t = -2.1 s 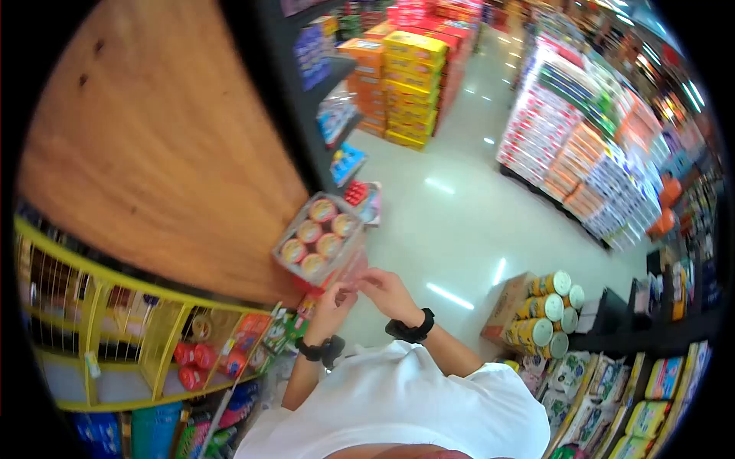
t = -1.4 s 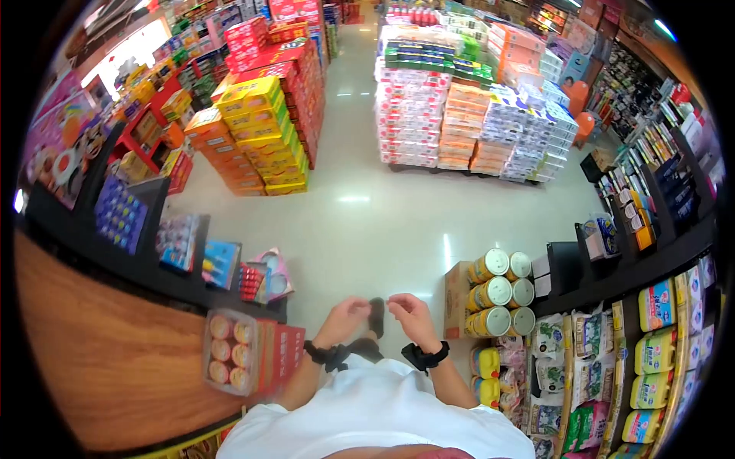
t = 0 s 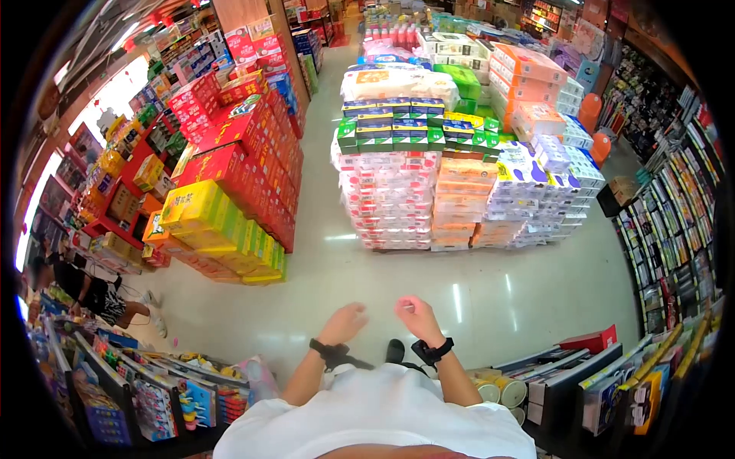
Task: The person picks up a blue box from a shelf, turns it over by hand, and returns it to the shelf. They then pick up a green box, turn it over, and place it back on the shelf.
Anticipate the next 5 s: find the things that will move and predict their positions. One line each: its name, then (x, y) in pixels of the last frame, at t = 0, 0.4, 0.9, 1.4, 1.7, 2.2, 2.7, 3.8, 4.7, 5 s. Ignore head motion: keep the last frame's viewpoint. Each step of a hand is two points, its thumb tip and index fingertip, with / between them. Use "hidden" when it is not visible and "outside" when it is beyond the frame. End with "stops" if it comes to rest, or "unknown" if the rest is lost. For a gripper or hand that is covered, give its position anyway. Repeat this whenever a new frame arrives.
blue and yellow box: (374, 122) (374, 122) (374, 122) (374, 122) (374, 122) (377, 124) (360, 137) (327, 367) outside outside
left hand: (366, 318)/(362, 309) (373, 273)/(368, 264) (370, 194)/(367, 185) (368, 142)/(359, 134) (365, 124)/(350, 117) (372, 120)/(359, 114) (359, 141)/(345, 135) (364, 386)/(353, 394) outside outside
right hand: (396, 310)/(398, 301) (405, 271)/(407, 266) (403, 195)/(406, 191) (394, 143)/(399, 136) (390, 119)/(396, 115) (392, 126)/(395, 119) (377, 137)/(376, 127) (341, 346)/(319, 344) outside outside

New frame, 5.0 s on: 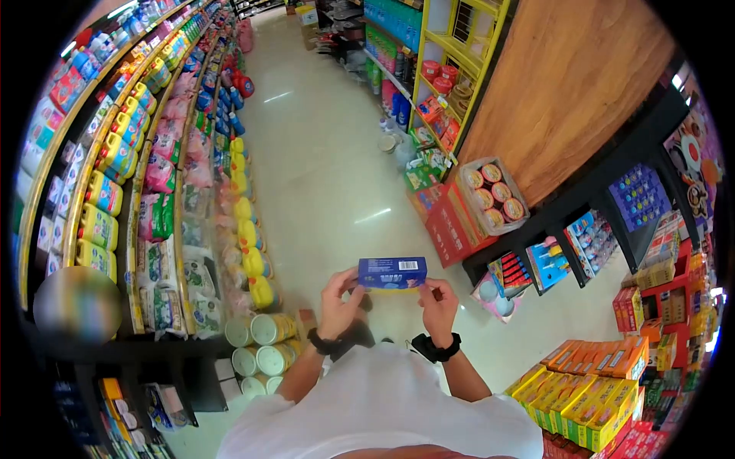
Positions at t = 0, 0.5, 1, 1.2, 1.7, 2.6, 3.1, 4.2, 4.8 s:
blue and yellow box: (392, 273) (372, 161) (364, 112) (368, 92) (412, 56) (471, 37) (484, 41) (483, 48) (485, 38)
left hand: (361, 287)/(358, 269) (345, 164)/(346, 149) (345, 114)/(345, 111) (350, 95)/(351, 93) (394, 60)/(394, 57) (461, 37)/(465, 34) (473, 44)/(479, 41) (479, 53)/(487, 49) (460, 63)/(473, 62)
right hand: (423, 287)/(424, 283) (398, 187)/(401, 186) (385, 134)/(389, 134) (387, 112)/(390, 111) (423, 75)/(427, 76) (468, 51)/(479, 54) (483, 47)/(494, 57) (488, 52)/(497, 62) (463, 63)/(470, 69)

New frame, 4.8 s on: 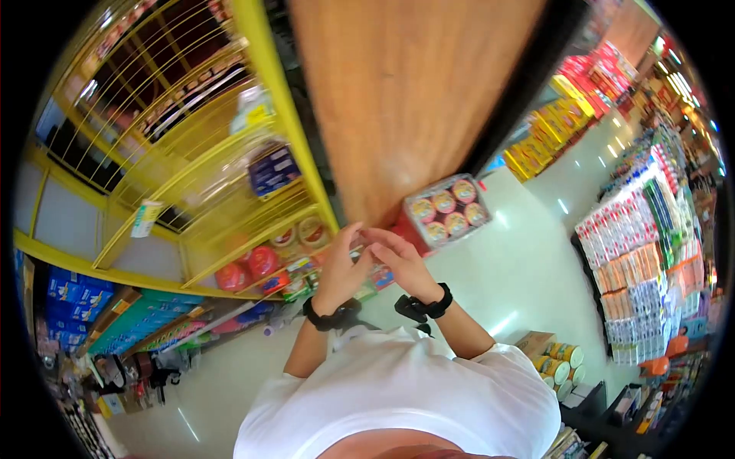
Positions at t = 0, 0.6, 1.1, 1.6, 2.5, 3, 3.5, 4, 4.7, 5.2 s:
left hand: (368, 250)/(358, 223) (549, 300)/(552, 282) (598, 307)/(598, 298) (628, 280)/(626, 274) (656, 266)/(656, 262) (660, 262)/(659, 259) (666, 253)/(667, 250) (669, 241)/(669, 239) stops
right hand: (375, 247)/(367, 231) (567, 300)/(563, 289) (602, 311)/(600, 306) (632, 291)/(630, 289) (654, 272)/(653, 271) (660, 274)/(659, 275) (668, 264)/(668, 265) (671, 252)/(673, 254) stops

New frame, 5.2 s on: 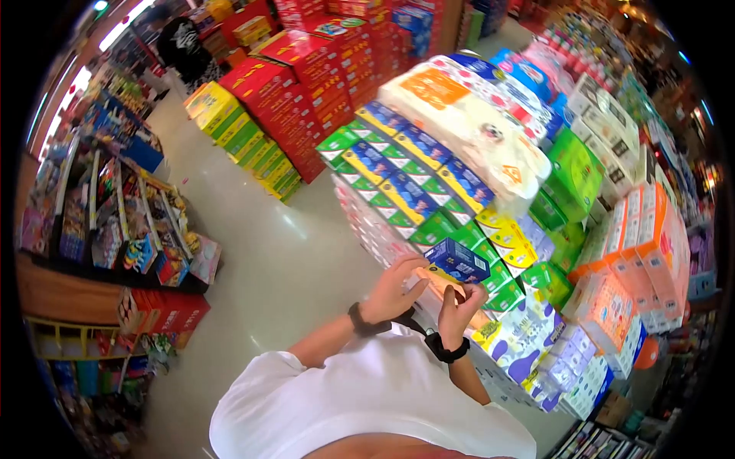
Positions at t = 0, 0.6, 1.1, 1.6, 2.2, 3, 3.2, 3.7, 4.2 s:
blue and yellow box: (457, 264) (260, 288) (191, 349) (153, 355) (149, 380) (130, 402) (129, 403) (112, 400) (93, 375)
left hand: (425, 281)/(426, 263) (240, 326)/(229, 313) (196, 373)/(193, 375) (158, 371)/(158, 375) (157, 391)/(157, 395) (134, 412)/(135, 415) (130, 411)/(131, 414) (113, 409)/(115, 410) (93, 382)/(94, 382)
right hand: (450, 287)/(465, 285) (272, 303)/(279, 295) (192, 347)/(188, 336) (150, 349)/(147, 340) (144, 373)/(142, 367) (128, 399)/(129, 394) (127, 396)/(129, 393) (112, 394)/(114, 392) (94, 371)/(96, 369)

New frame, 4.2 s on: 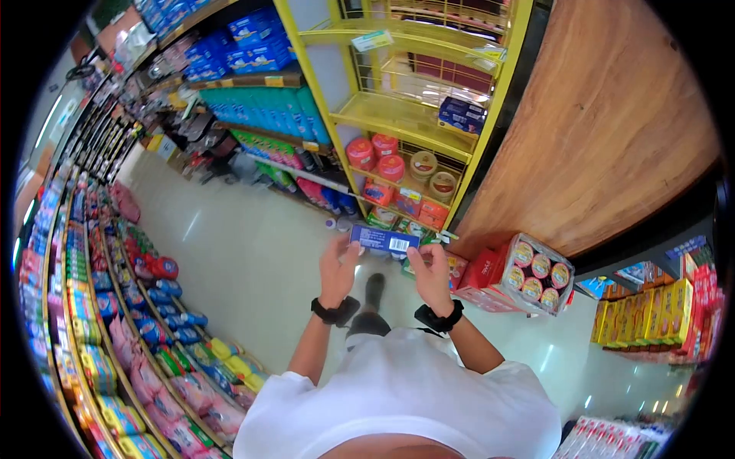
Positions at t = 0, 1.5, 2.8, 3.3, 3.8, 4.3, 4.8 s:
blue and yellow box: (385, 241) (414, 95) (418, 100) (422, 89) hidden hidden hidden
left hand: (356, 244)/(352, 237) (403, 95)/(397, 101) (414, 99)/(414, 100) (424, 107)/(422, 104) (523, 274)/(529, 274) (538, 423)/(540, 426) outside
right hand: (409, 251)/(418, 253) (429, 102)/(431, 104) (426, 100)/(441, 107) (425, 110)/(425, 109) (538, 290)/(534, 281) (539, 435)/(542, 429) outside

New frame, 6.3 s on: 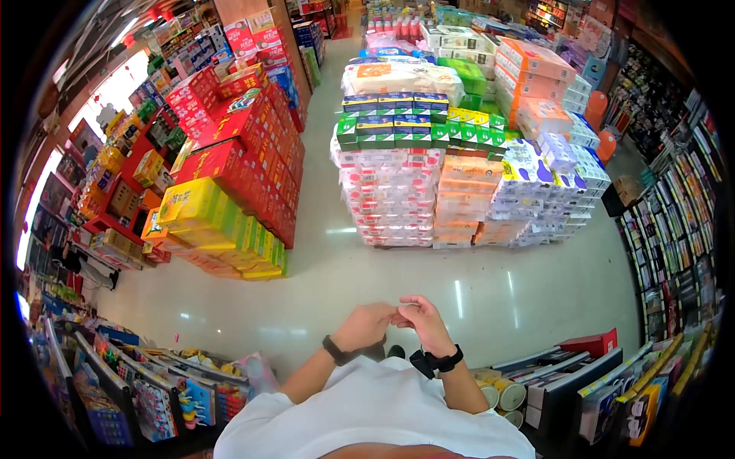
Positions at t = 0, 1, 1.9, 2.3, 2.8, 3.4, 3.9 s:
blue and yellow box: (411, 122) (411, 122) (412, 120) (420, 121) (388, 144) (329, 294) (316, 415)
left hand: (389, 317)/(397, 314) (396, 162)/(395, 151) (402, 132)/(393, 121) (410, 131)/(403, 129) (389, 161)/(376, 159) (348, 320)/(334, 326) (346, 429)/(337, 437)
right hand: (403, 308)/(400, 301) (425, 165)/(429, 161) (427, 129)/(426, 123) (432, 126)/(432, 119) (401, 141)/(398, 131) (337, 273)/(321, 263) (308, 395)/(294, 393)

